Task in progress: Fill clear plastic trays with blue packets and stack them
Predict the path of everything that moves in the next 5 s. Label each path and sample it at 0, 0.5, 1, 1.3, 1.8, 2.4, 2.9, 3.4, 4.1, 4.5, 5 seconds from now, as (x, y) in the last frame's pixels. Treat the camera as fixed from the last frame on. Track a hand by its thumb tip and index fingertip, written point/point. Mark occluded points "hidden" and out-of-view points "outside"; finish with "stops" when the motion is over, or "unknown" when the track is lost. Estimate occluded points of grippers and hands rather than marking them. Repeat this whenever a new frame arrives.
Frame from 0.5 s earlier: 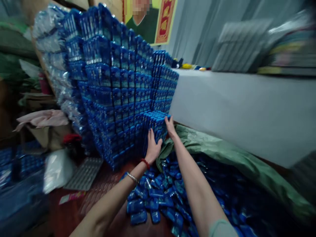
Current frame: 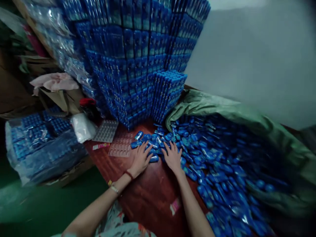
clear plastic tray: (121, 145) (120, 145) (153, 198) (170, 206) (179, 211) stops
blue packet: hidden hidden hidden hidden hidden (175, 179) (175, 177) (180, 189) (181, 192) stops
blue packet: hidden hidden hidden hidden (193, 189) (201, 194) (189, 196) (184, 196) (186, 197) stops
blue packet: hidden hidden hidden hidden hidden hidden hidden hidden hidden (169, 164) (158, 175)
blue packet: hidden hidden hidden hidden hidden (176, 172) (176, 172) (176, 172) (176, 172) (176, 173) (192, 197)
left hand: (150, 155)/(152, 147) (130, 153)/(128, 145) (154, 216)/(156, 201) (168, 203)/(172, 201) (169, 174)/(174, 161) (160, 167)/(162, 160) (158, 168)/(161, 163) (157, 177)/(161, 173) (158, 185)/(164, 186) (162, 170)/(164, 166) (145, 170)/(150, 166)
right hand: (164, 149)/(165, 144) (173, 169)/(175, 160) (165, 171)/(164, 160) (203, 190)/(199, 185) (176, 181)/(182, 171) (191, 197)/(188, 186) (177, 192)/(174, 184) (176, 196)/(170, 187) (174, 192)/(168, 185) (180, 176)/(177, 174) (192, 200)/(190, 192)

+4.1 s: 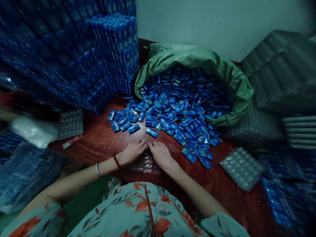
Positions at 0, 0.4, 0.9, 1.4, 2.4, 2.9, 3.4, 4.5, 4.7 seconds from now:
blue packet: hidden (135, 127) (127, 141) (140, 150) (142, 147) stops
blue packet: (152, 132) (151, 132) (165, 144) (149, 150) (151, 148) stops
blue packet: hidden hidden hidden hidden hidden (125, 133) (141, 152) (142, 145) (142, 145)
blue packet: hidden hidden hidden hidden hidden (158, 154) (149, 152) (150, 147) (150, 147)
blue packet: hidden hidden hidden hidden hidden hidden hidden (164, 128) (170, 134)
left hand: (141, 149)/(146, 146) (140, 136)/(141, 132) (124, 143)/(128, 137) (138, 153)/(145, 149) (150, 125)/(152, 120) (129, 136)/(127, 132) (138, 154)/(143, 153) (133, 130)/(132, 127) (128, 126)/(126, 124)
right hand: (153, 148)/(148, 145) (156, 134)/(155, 133) (168, 146)/(166, 141) (153, 153)/(148, 150) (152, 117)/(146, 111) (162, 153)/(160, 149) (152, 155)/(149, 154) (166, 130)/(166, 124) (169, 137)/(169, 134)

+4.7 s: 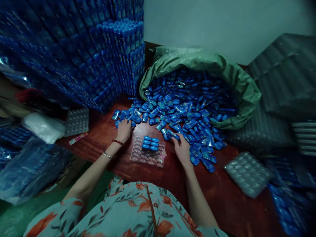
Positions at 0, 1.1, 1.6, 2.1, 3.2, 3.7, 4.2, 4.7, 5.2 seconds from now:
blue packet: (132, 124) (145, 151) (145, 149) (145, 149) (141, 147) stops
blue packet: (173, 135) (153, 152) (152, 151) (152, 149) (148, 148) stops
blue packet: hidden hidden hidden hidden (119, 145) (144, 153) (144, 151) (140, 151) (140, 151)
blue packet: hidden hidden hidden hidden (173, 151) (152, 155) (152, 153) (148, 153) (148, 153)
blue packet: hidden hidden hidden hidden hidden hidden hidden (127, 120) (120, 147)
blue packet: hidden hidden hidden hidden hidden hidden hidden (164, 123) (164, 138)
left hand: (133, 125)/(131, 124) (141, 152)/(146, 150) (143, 151)/(146, 148) (139, 151)/(144, 151) (121, 144)/(118, 139) (140, 156)/(145, 154) (140, 155)/(148, 151) (129, 121)/(125, 119) (119, 146)/(117, 143)
right hand: (173, 138)/(173, 135) (154, 156)/(149, 154) (153, 154)/(150, 148) (152, 154)/(149, 147) (174, 153)/(175, 149) (156, 158)/(151, 156) (153, 155)/(147, 151) (163, 126)/(165, 121) (165, 140)/(166, 138)

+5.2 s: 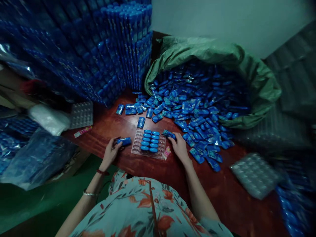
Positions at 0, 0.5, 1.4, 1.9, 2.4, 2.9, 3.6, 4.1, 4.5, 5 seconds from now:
blue packet: (124, 142) (124, 146) (143, 152) (143, 150) (145, 144) stops
blue packet: (169, 135) (159, 156) (152, 154) (152, 151) (152, 148) stops
blue packet: (141, 122) (141, 122) (141, 122) (141, 122) (142, 119) (135, 118) (139, 121) stops
blue packet: hidden hidden hidden hidden hidden (166, 119) (165, 129) (164, 130) stops
left hand: (123, 141)/(121, 137) (123, 147)/(123, 141) (141, 155)/(146, 152) (139, 153)/(147, 148) (140, 120)/(141, 116) (137, 116)/(138, 113) (139, 121)/(140, 116) (136, 126)/(138, 124) (141, 123)/(142, 124) (138, 121)/(138, 120)
right hand: (170, 136)/(170, 134) (164, 160)/(161, 153) (156, 157)/(151, 152) (150, 155)/(147, 154) (165, 125)/(159, 124) (166, 122)/(162, 115) (168, 132)/(160, 126) stops

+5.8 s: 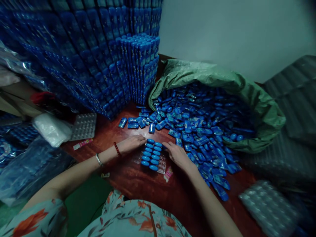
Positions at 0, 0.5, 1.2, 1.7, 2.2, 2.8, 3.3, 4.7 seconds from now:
blue packet: hidden hidden hidden (134, 129) (127, 148) (142, 147) stops
blue packet: hidden hidden hidden (151, 132) (175, 135) (169, 157) (166, 154) (166, 153)
left hand: (142, 144)/(146, 144) (141, 142)/(145, 141) (141, 145)/(146, 139) (135, 132)/(136, 125) (126, 145)/(126, 141) (138, 148)/(142, 148) (139, 147)/(145, 146) (128, 152)/(130, 149)
right hand: (167, 149)/(161, 143) (166, 149)/(161, 143) (157, 142)/(155, 138) (151, 134)/(151, 127) (173, 138)/(174, 133) (173, 159)/(169, 154) (168, 155)/(164, 154) (175, 165)/(173, 162)

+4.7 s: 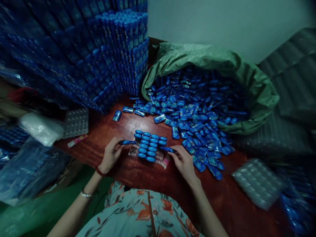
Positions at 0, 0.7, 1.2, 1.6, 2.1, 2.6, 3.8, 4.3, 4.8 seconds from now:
blue packet: (128, 142) (135, 141) stops
blue packet: (167, 149) (159, 146) (162, 145) stops
blue packet: (117, 116) (117, 116) (119, 115) (117, 140) (134, 146) (135, 145) (137, 141) stops
blue packet: (175, 133) (175, 133) (174, 136) (174, 154) (164, 152) (159, 151) (162, 149) stops
blue packet: hidden hidden hidden (128, 110) (128, 110) (128, 110) (115, 134) (133, 146) (136, 147)
blue packet: hidden hidden hidden hidden hidden hidden (179, 141) (161, 155) (161, 154)
left hand: (124, 144)/(125, 141) (134, 146)/(140, 141) (121, 117)/(118, 112) (118, 140)/(114, 137) (129, 148)/(136, 143) (130, 148)/(138, 142) (114, 136)/(116, 131) (128, 147)/(135, 142) (134, 152)/(143, 148)
right hand: (171, 153)/(169, 150) (164, 149)/(160, 143) (174, 135)/(176, 136) (173, 152)/(175, 152) (167, 156)/(164, 150) (162, 154)/(155, 151) (180, 142)/(181, 137) (165, 159)/(159, 155) (164, 158)/(158, 153)

